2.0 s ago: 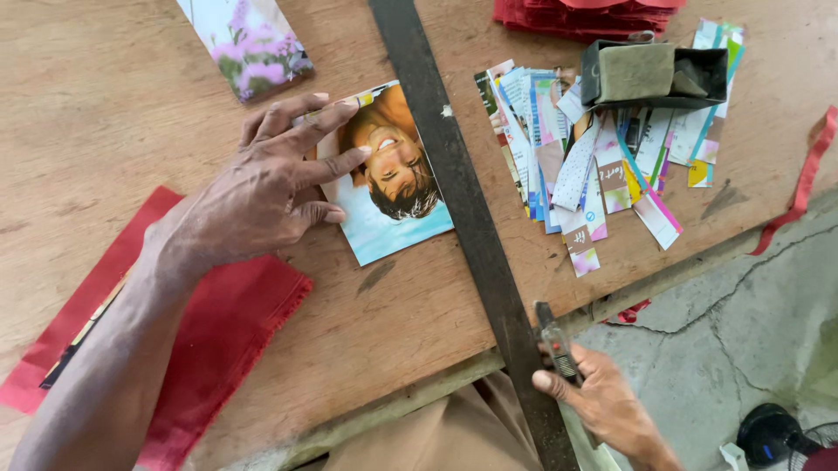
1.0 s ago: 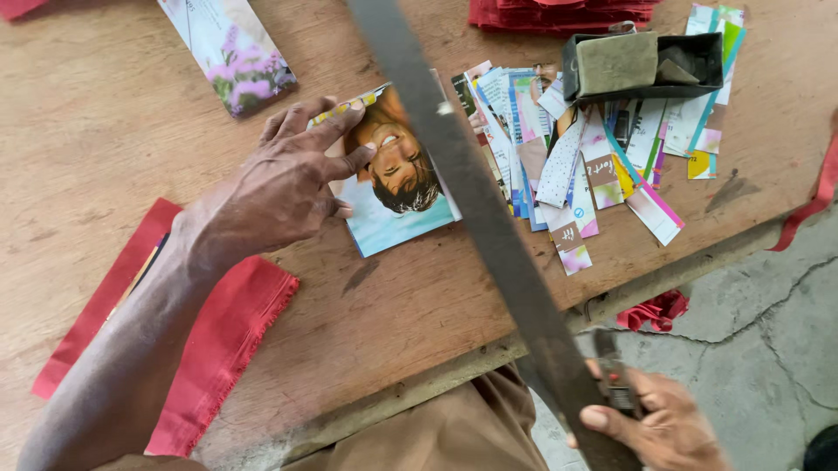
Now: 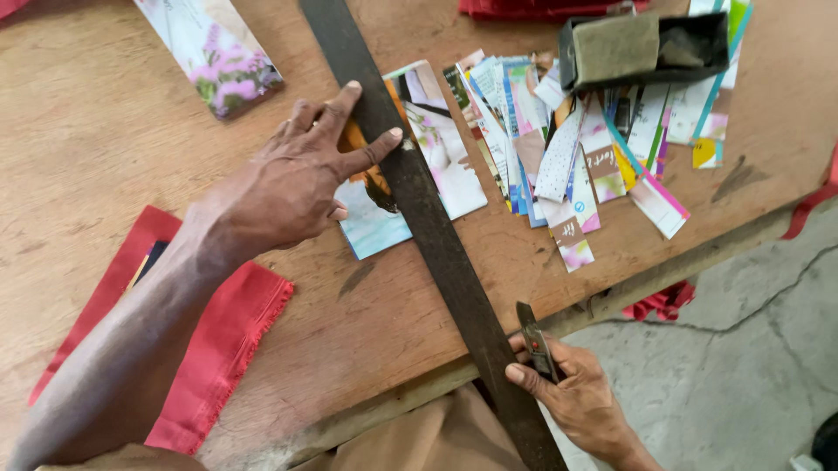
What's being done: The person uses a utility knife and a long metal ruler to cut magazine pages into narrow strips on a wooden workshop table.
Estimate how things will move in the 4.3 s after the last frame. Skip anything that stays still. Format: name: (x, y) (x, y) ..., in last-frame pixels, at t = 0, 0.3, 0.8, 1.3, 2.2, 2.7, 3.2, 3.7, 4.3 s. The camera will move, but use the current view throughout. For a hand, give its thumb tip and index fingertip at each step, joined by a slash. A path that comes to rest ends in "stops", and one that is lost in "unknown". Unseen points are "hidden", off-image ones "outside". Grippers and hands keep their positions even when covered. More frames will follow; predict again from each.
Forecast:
long dark metal ruler: (429, 220) (436, 219) (441, 215) (447, 216) (452, 220) (453, 217) (451, 217) (451, 214) (441, 219)
utility knife: (537, 347) (538, 346) (548, 339) (554, 336) (557, 344) (560, 339) (559, 340) (554, 332) (534, 142)
left hand: (343, 214)/(407, 134) (335, 204)/(416, 135) (344, 208)/(408, 122) (350, 214)/(413, 122) (350, 207)/(412, 123) (354, 209)/(410, 126) (406, 222)/(408, 135) (448, 224)/(400, 107) (444, 223)/(387, 91)
right hand: (508, 372)/(510, 349) (511, 372)/(517, 353) (513, 367)/(522, 351) (522, 358)/(528, 348) (530, 363)/(535, 355) (531, 363)/(536, 354) (528, 360)/(533, 353) (524, 356)/(528, 346) (535, 166)/(525, 151)

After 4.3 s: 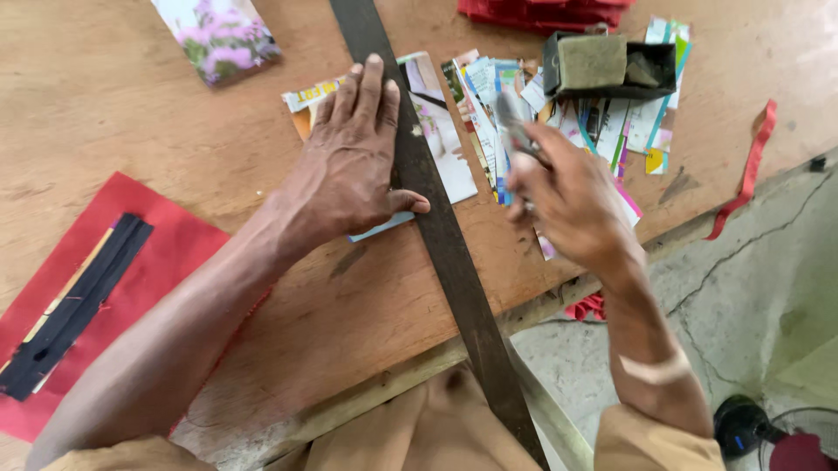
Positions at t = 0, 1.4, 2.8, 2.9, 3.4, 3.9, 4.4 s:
utility knife: (521, 136) (411, 140) (455, 100) (441, 79) (410, 68) (403, 76) (419, 122)
pale lilac paper strip with a black stripe: hidden hidden (452, 61) (469, 155) stops
left hand: (433, 208)/(383, 76) (410, 212)/(396, 134) (422, 204)/(396, 133) (417, 207)/(391, 142) (417, 209)/(382, 116) (419, 209)/(388, 125) (414, 209)/(394, 122)
right hand: (523, 157)/(510, 144) (409, 147)/(406, 130) (460, 125)/(458, 74) (452, 95)/(443, 49) (414, 82)/(403, 67) (410, 94)/(406, 74) (424, 140)/(420, 111)

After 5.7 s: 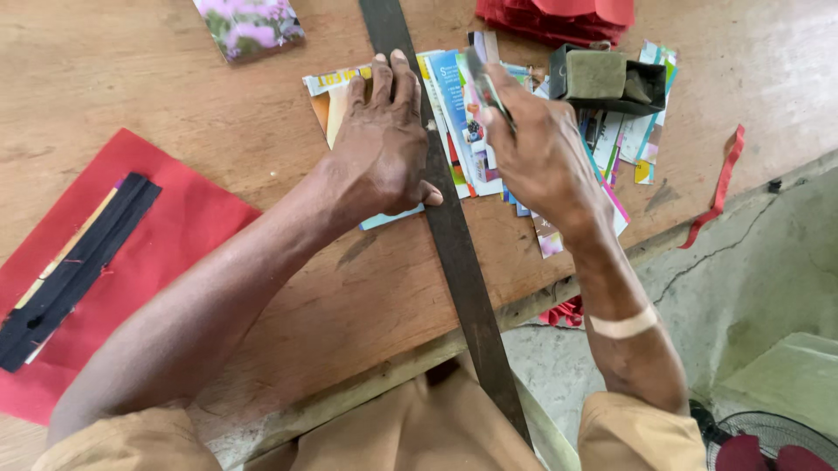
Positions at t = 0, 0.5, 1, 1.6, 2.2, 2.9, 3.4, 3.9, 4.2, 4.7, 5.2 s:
utility knife: (487, 89) (439, 68) (441, 101) (473, 217) (497, 110) (437, 65) (444, 106) (471, 217) (504, 241) (520, 73) (444, 69)
blue and pink paper strip: (466, 120) (483, 164) (483, 164) (483, 164) (471, 103) (482, 119) stops
left hand: (429, 203)/(398, 130) (427, 202)/(397, 139) (434, 204)/(408, 90) (431, 205)/(401, 115) (440, 200)/(413, 77) (440, 206)/(419, 83) (429, 204)/(413, 113) (427, 203)/(407, 117) (427, 206)/(401, 148) (431, 207)/(409, 107) (429, 205)/(405, 125)
right hand: (491, 111)/(494, 70) (450, 92)/(442, 69) (453, 117)/(445, 93) (487, 245)/(484, 197) (465, 134)/(504, 64) (440, 83)/(440, 49) (445, 115)/(442, 88) (479, 235)/(478, 193) (507, 249)/(500, 206) (505, 98)/(520, 63) (447, 87)/(443, 63)

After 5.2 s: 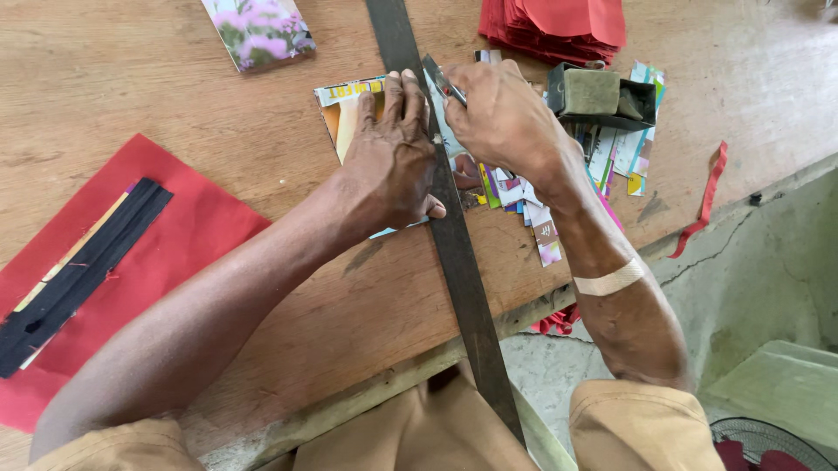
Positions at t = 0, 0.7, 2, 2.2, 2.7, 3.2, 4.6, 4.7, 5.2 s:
long dark metal ruler: (446, 215) (448, 212) (451, 209) (451, 209) (445, 210) (436, 198) (412, 194) (432, 184) (421, 193)
utility knife: (446, 85) (460, 151) (511, 108) (552, 168) (519, 348) (506, 341) (490, 328) (494, 338) (500, 361)
pale blue paper strip with text and brown photo: (454, 141) (454, 141) (490, 134) (495, 143) stops
left hand: (432, 216)/(408, 138) (431, 216)/(412, 146) (441, 214)/(420, 107) (450, 214)/(425, 88) (420, 191)/(418, 85) (406, 191)/(418, 85) (407, 184)/(406, 90) stops
right hand: (449, 102)/(446, 79) (473, 170)/(472, 154) (474, 160)/(517, 104) (508, 209)/(546, 193) (504, 371)/(500, 345) (490, 366)/(485, 343) (469, 352)/(473, 340) (473, 366)/(472, 346) (484, 372)/(473, 358)

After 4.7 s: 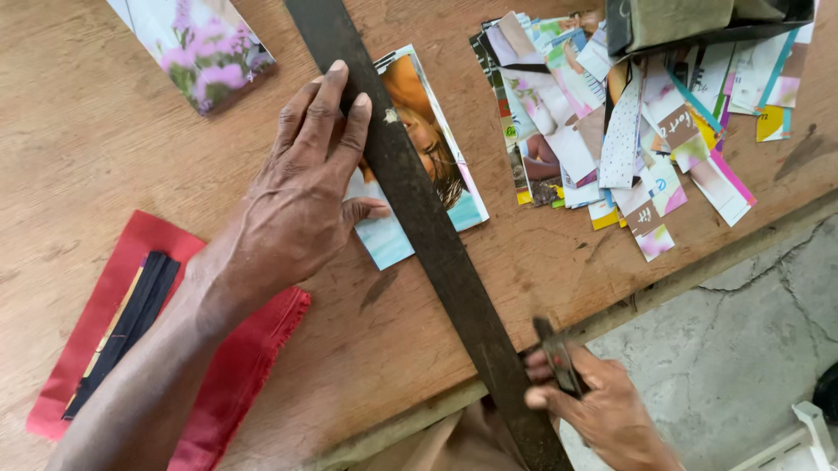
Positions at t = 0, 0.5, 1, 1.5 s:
long dark metal ruler: (420, 209) (416, 216) (404, 225) (412, 217)
utility knife: (559, 360) (553, 402) (470, 214) (550, 394)
stack of magazine pages with a face photo: (398, 157) (398, 157) (379, 151) (389, 150)
left hand: (391, 213)/(365, 99) (388, 210)/(366, 93) (379, 201)/(428, 140) (377, 202)/(351, 99)
right hand: (528, 396)/(534, 367) (527, 419)/(521, 393) (480, 208)/(453, 155) (514, 406)/(521, 387)

